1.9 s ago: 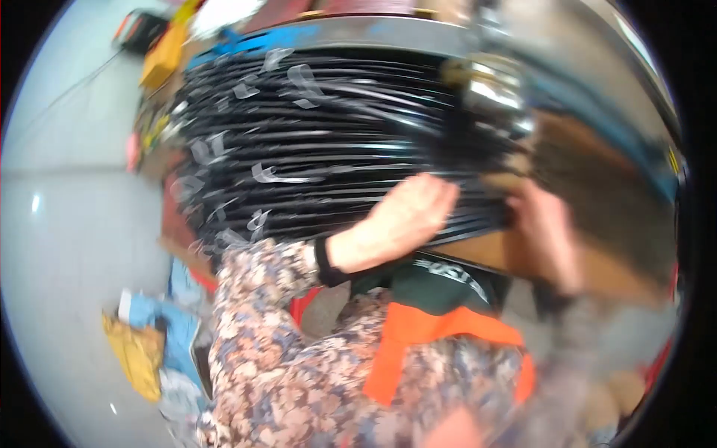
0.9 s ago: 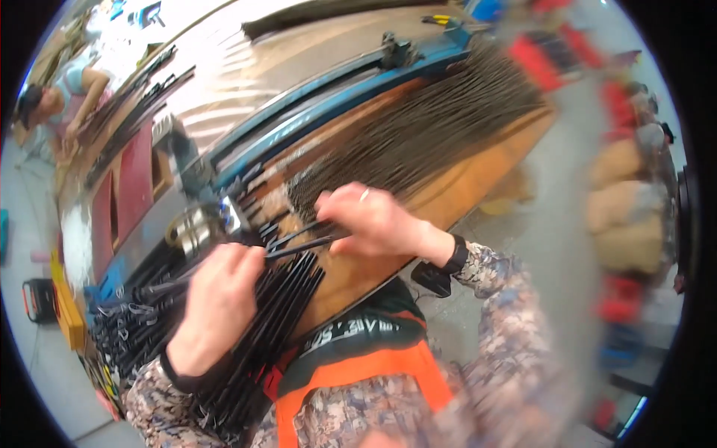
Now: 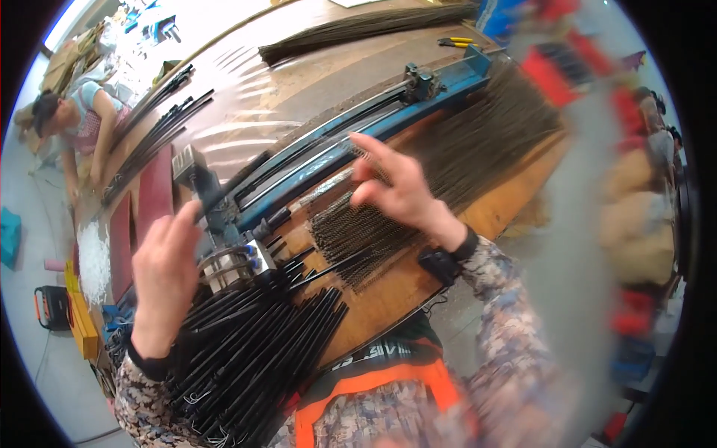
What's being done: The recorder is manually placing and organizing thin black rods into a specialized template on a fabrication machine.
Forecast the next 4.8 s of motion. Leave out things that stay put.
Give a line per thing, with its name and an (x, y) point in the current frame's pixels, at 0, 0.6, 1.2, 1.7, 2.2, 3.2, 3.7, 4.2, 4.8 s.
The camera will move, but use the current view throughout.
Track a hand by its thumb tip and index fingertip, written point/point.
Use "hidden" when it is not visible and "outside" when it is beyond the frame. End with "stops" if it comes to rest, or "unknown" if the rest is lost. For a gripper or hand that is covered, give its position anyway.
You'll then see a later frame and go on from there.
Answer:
black umbrella shaft rod: (179, 226) (146, 250) (69, 312) (83, 308) (86, 312) (121, 269) (126, 254) (141, 241) (111, 229)
long thin coil spring: (347, 151) (285, 157) (123, 99) (98, 118) (98, 152) hidden hidden hidden hidden
black valve lever: (277, 218) (277, 218) (277, 218) (277, 218) (277, 218) (277, 218) (277, 218) (260, 199) (251, 192)
left hand: (196, 232)/(201, 206) (137, 263)/(140, 224) (67, 308)/(60, 297) (90, 296)/(83, 284) (92, 295)/(86, 284) (185, 201)/(186, 205) (176, 207)/(175, 211) (171, 209)/(167, 213) (171, 260)/(174, 259)
right hand: (348, 189)/(344, 149) (269, 176)/(251, 131) (179, 180)/(180, 176) (173, 175)/(182, 171) (198, 173)/(197, 171) (374, 69)/(373, 65) (319, 158)/(301, 142) (291, 198)/(277, 187) (338, 195)/(330, 185)

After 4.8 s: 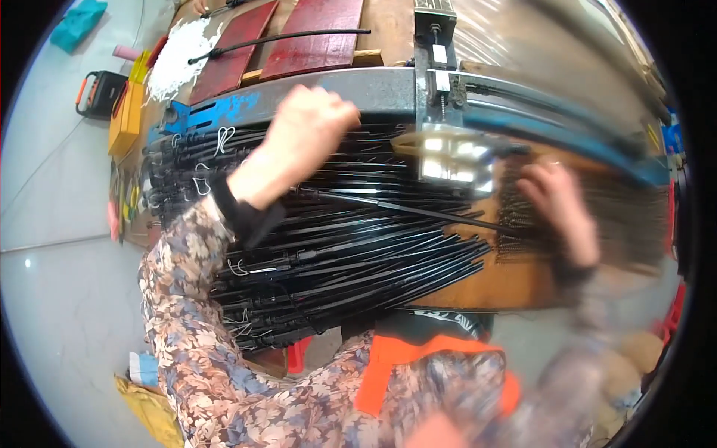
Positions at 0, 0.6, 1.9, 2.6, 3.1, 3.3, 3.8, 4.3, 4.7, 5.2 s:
black umbrella shaft rod: hidden hidden (389, 220) (506, 145) (534, 108) (518, 107) outside (120, 144) (167, 125) (298, 76)
long thin coil spring: hidden hidden (565, 236) (612, 224) (616, 211) (608, 213) (562, 37) outside outside hidden
left hand: (339, 117)/(341, 118) (382, 146)/(380, 141) (380, 225)/(447, 215) (508, 169)/(530, 162) (544, 137)/(574, 137) (525, 122)/(562, 125) (268, 9)/outside (148, 120)/(148, 92) (212, 96)/(215, 74) (457, 97)/(442, 85)
right hand: (526, 187)/(530, 177) (519, 194)/(523, 193) (521, 233)/(525, 214) (581, 210)/(613, 188) (588, 190)/(614, 164) (576, 175)/(611, 146) (584, 156)/(591, 140) (466, 78)/(467, 72) (565, 110)/(566, 114) (642, 189)/(644, 190)

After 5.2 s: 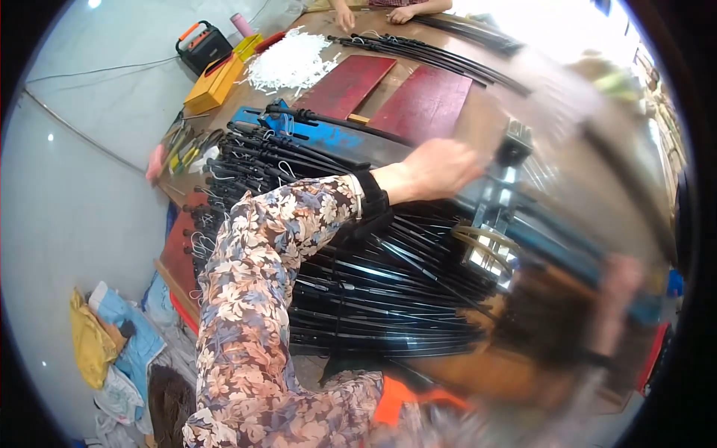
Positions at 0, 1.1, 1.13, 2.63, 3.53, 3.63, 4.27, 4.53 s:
black umbrella shaft rod: (375, 133) (400, 143) (400, 143) hidden hidden hidden hidden hidden
black umbrella shaft rod: hidden hidden hidden hidden (456, 306) (468, 311) (513, 270) (522, 258)
long thin coil spring: hidden hidden hidden hidden (521, 374) (525, 373) (566, 373) (573, 353)
black valve lever: hidden (535, 266) (533, 266) hidden (577, 333) stops
left hand: (478, 178)/(469, 169) (465, 174)/(455, 169) (466, 173)/(457, 169) (440, 338)/(440, 329) (478, 340)/(472, 333) (491, 344)/(488, 336) (513, 287)/(527, 284) (524, 280)/(536, 280)
right hand: (613, 260)/(615, 261) (528, 275)/(535, 262) (529, 276)/(534, 263) (504, 344)/(502, 326) (500, 364)/(512, 344) (505, 358)/(519, 335) (560, 338)/(593, 327) (563, 324)/(590, 312)

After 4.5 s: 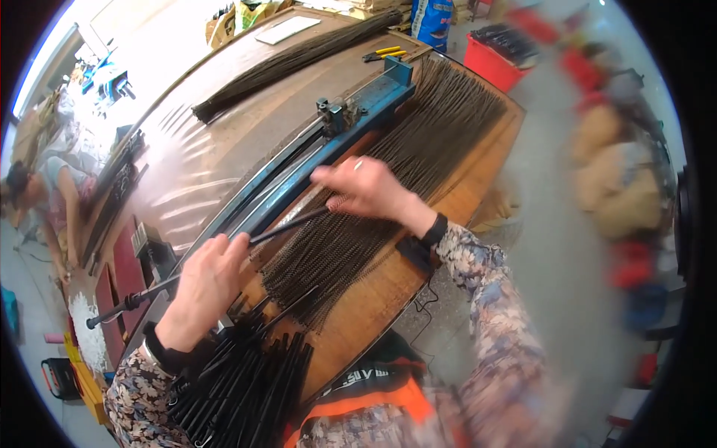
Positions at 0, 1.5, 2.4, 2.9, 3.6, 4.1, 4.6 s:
black umbrella shaft rod: (204, 264) (117, 338) (160, 276) (163, 276) (175, 273) (151, 255) hidden
black umbrella shaft rod: (260, 325) (260, 325) (260, 325) (260, 325) (260, 325) (260, 325) (286, 310)
long thin coil spring: (375, 190) (145, 162) hidden hidden hidden hidden hidden
black valve lever: (258, 236) (258, 236) hidden hidden (293, 248) (298, 253) (298, 253)
left hand: (233, 261)/(233, 251) (124, 321)/(118, 311) (227, 228)/(220, 233) (228, 233)/(223, 230) (220, 238)/(217, 241) (176, 259)/(172, 254) (325, 300)/(340, 271)
right hand: (335, 200)/(326, 168) (222, 215)/(221, 208) (409, 116)/(409, 114) (399, 135)/(389, 125) (339, 233)/(324, 226) (401, 264)/(396, 260) (395, 256)/(397, 241)

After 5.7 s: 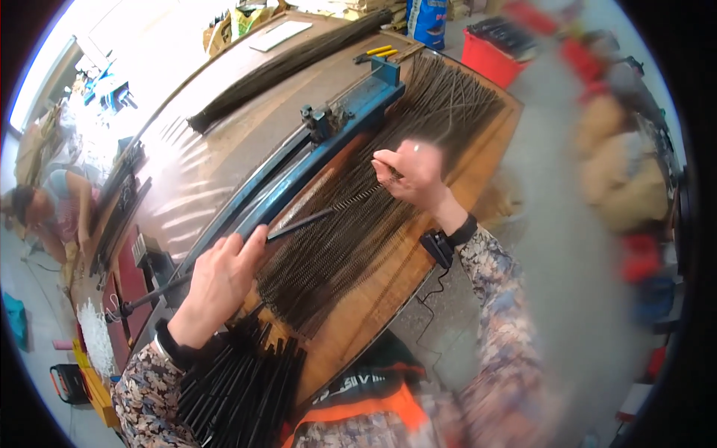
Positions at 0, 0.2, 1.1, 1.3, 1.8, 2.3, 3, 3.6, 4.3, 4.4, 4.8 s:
black umbrella shaft rod: (213, 263) (206, 272) (93, 345) (126, 383) (168, 412) (184, 346) (194, 319) (205, 303) hidden hidden hidden
long thin coil spring: (403, 174) (376, 179) (175, 201) (184, 122) (158, 198) hidden hidden hidden hidden hidden hidden
black valve lever: (230, 271) (230, 271) (230, 271) (230, 271) hidden hidden hidden (360, 244) (360, 262) stops
left hand: (247, 256)/(260, 224) (244, 262)/(259, 222) (93, 340)/(86, 329) (127, 387)/(114, 373) (174, 410)/(159, 399) (237, 314)/(238, 297) (263, 266)/(256, 269) (248, 265)/(244, 268) (192, 281)/(193, 266) (208, 305)/(209, 297) (329, 346)/(320, 340)
right hand: (376, 160)/(379, 155) (328, 215)/(319, 169) (301, 194)/(290, 187) (248, 243)/(243, 239) (242, 273)/(241, 268) (410, 146)/(409, 147) (413, 138)/(407, 134) (377, 238)/(365, 228) (493, 139)/(491, 137) (490, 143)/(481, 138) (406, 259)/(398, 254)

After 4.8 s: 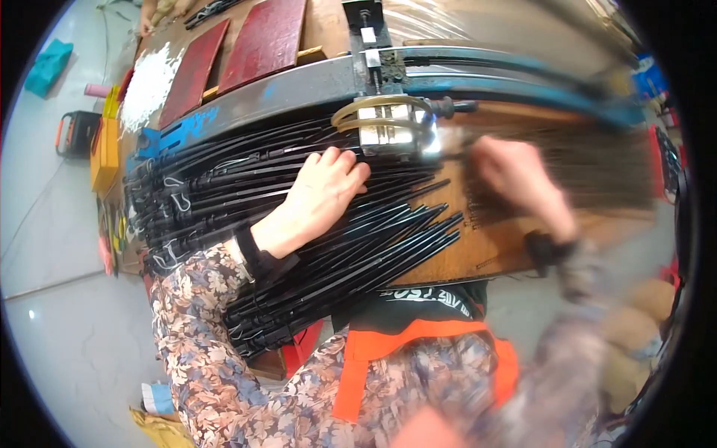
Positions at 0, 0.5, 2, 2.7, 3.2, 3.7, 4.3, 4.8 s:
black umbrella shaft rod: (297, 179) (334, 195) (424, 61) (459, 80) (452, 82) (432, 92) (421, 96) (404, 93)
long thin coil spring: hidden (534, 190) (583, 185) (617, 227) (597, 200) (596, 192) (577, 182) (578, 183)
left hand: (360, 190)/(357, 177) (384, 204)/(413, 179) (468, 86)/(491, 77) (475, 121)/(512, 110) (480, 119)/(497, 110) (457, 115)/(482, 105) (461, 122)/(488, 108) (439, 121)/(480, 110)
right hand: (489, 162)/(486, 151) (482, 193)/(476, 177) (569, 183)/(572, 161) (602, 190)/(614, 191) (569, 154)/(592, 142) (596, 163)/(602, 160) (574, 150)/(577, 140) (540, 158)/(554, 127)

